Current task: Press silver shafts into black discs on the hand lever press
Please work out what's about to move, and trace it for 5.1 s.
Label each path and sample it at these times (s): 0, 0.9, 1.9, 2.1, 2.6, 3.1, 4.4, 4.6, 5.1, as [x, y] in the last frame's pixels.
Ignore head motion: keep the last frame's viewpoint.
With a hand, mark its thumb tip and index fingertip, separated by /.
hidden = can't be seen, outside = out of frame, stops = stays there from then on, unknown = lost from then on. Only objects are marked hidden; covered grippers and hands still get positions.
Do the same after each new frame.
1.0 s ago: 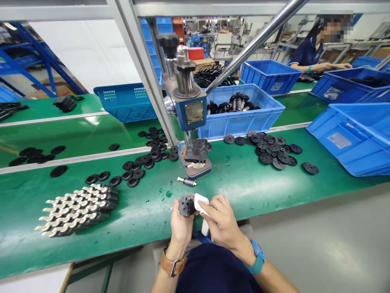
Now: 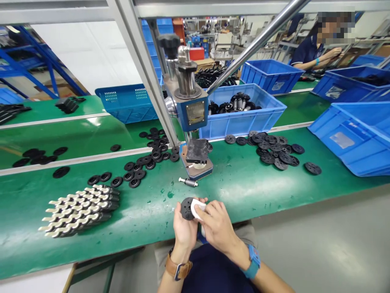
black perforated disc: [189, 208] [190, 210] [190, 211] [186, 207] [194, 205] [193, 205] [216, 188] stops
white cloth glove: [197, 208] [195, 201] [194, 210] [227, 198] [233, 175] [243, 173] [247, 179] stops
left hand: [181, 200]/[197, 200] [186, 199]/[197, 201] [184, 201]/[199, 202] [177, 198]/[194, 199] [184, 195]/[198, 195] [185, 195]/[197, 196] [181, 182]/[184, 185] [183, 184]/[186, 187] [187, 186]/[193, 188]
right hand: [200, 220]/[191, 210] [194, 215]/[188, 205] [197, 218]/[189, 209] [230, 192]/[225, 185] [227, 184]/[237, 168] [235, 179]/[249, 162] [194, 185]/[196, 185] [195, 185]/[196, 184] [194, 186]/[192, 184]

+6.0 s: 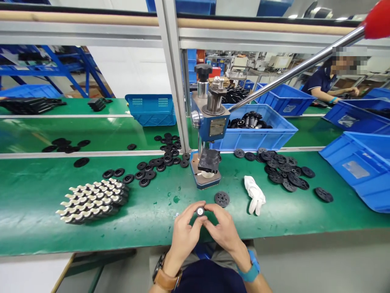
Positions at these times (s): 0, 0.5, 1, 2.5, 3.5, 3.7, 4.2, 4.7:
black perforated disc: [222, 199] [221, 199] [217, 212] [216, 237] [209, 222] [209, 219] [204, 217] [174, 220]
silver shaft with white tip: [200, 212] [196, 216] [201, 222] [210, 238] [209, 221] [209, 218] [204, 216] [175, 219]
left hand: [202, 214]/[205, 204] [199, 215]/[202, 220] [204, 226]/[206, 220] [207, 241]/[211, 236] [208, 225]/[207, 215] [210, 224]/[210, 212] [208, 222]/[207, 214] [180, 223]/[181, 226]
right hand: [205, 215]/[204, 207] [216, 200]/[219, 190] [221, 210]/[213, 201] [217, 260]/[210, 216] [263, 178]/[264, 170] [275, 180]/[272, 175] [249, 173]/[248, 168] [236, 168]/[225, 173]

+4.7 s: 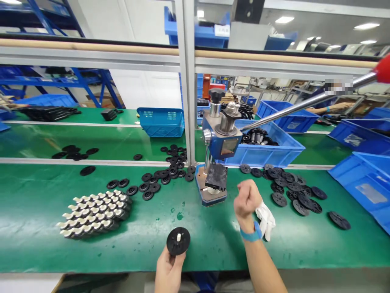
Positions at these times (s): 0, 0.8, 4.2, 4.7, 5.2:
black perforated disc: [178, 241] hidden [204, 258] [205, 258] [206, 255]
silver shaft with white tip: [179, 239] hidden [204, 261] hidden hidden
small black ring disc: [189, 177] [183, 204] [205, 260] [207, 260] [209, 258]
right hand: [246, 186]/[234, 191] [182, 195]/[178, 193] [203, 271]/[213, 251] [199, 272]/[211, 250] [202, 277]/[213, 240]

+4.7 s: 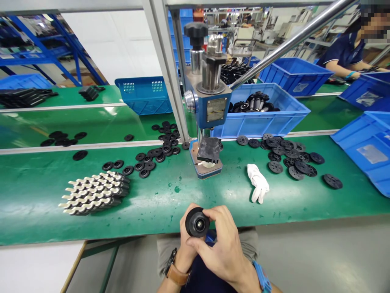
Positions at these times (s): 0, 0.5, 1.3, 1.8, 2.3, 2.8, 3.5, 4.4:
black perforated disc: [197, 223] [197, 222] [206, 222] [210, 222] [205, 230] [204, 233] [206, 234] [207, 149]
silver shaft with white tip: hidden hidden hidden hidden [206, 231] [206, 235] [208, 236] [199, 142]
small black ring disc: [199, 225] [200, 223] hidden hidden [206, 231] [206, 234] [208, 236] hidden
right hand: [193, 234]/[203, 217] [194, 239]/[204, 209] [209, 213]/[196, 206] [205, 228]/[197, 201] [196, 254]/[195, 212] [196, 259]/[195, 217] [198, 261]/[197, 219] [231, 206]/[223, 192]

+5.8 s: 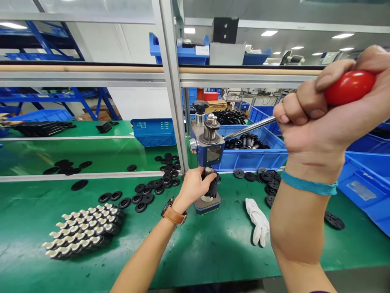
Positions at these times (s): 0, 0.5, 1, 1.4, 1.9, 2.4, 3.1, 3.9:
black perforated disc: [211, 180] [210, 181] [210, 180] [209, 181] [197, 214] [210, 242] [223, 281] [208, 262]
silver shaft with white tip: [208, 172] [207, 172] [207, 171] [205, 173] [197, 214] [197, 245] [213, 285] [197, 264]
small black ring disc: hidden hidden hidden hidden [197, 215] [218, 241] [229, 280] [215, 262]
press lever with red knob: [277, 118] [276, 115] [276, 111] [272, 114] [275, 108] stops
left hand: [214, 173]/[212, 177] [214, 173]/[212, 174] [214, 174]/[213, 174] [211, 176]/[213, 174] [188, 203]/[196, 204] [204, 247]/[204, 242] outside/[219, 284] [209, 270]/[207, 261]

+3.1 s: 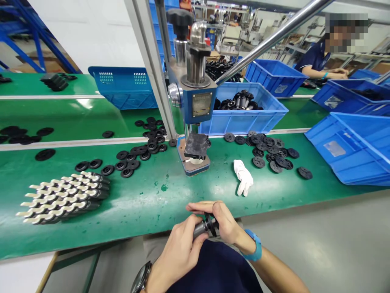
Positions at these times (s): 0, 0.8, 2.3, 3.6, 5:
black perforated disc: [209, 225] [196, 214] [200, 231] [195, 141] [196, 141]
silver shaft with white tip: [200, 228] [186, 215] [201, 231] [190, 133] [193, 133]
small black ring disc: [214, 224] [202, 213] [203, 231] hidden hidden
press lever with red knob: [277, 36] [277, 36] [277, 36] [277, 36] [294, 69]
left hand: [203, 233]/[205, 227] [197, 219]/[196, 212] [204, 229]/[200, 220] [196, 135]/[193, 138] [201, 137]/[200, 129]
right hand: [214, 204]/[189, 206] [205, 232]/[190, 193] [189, 237]/[187, 229] [264, 148]/[274, 124] unknown

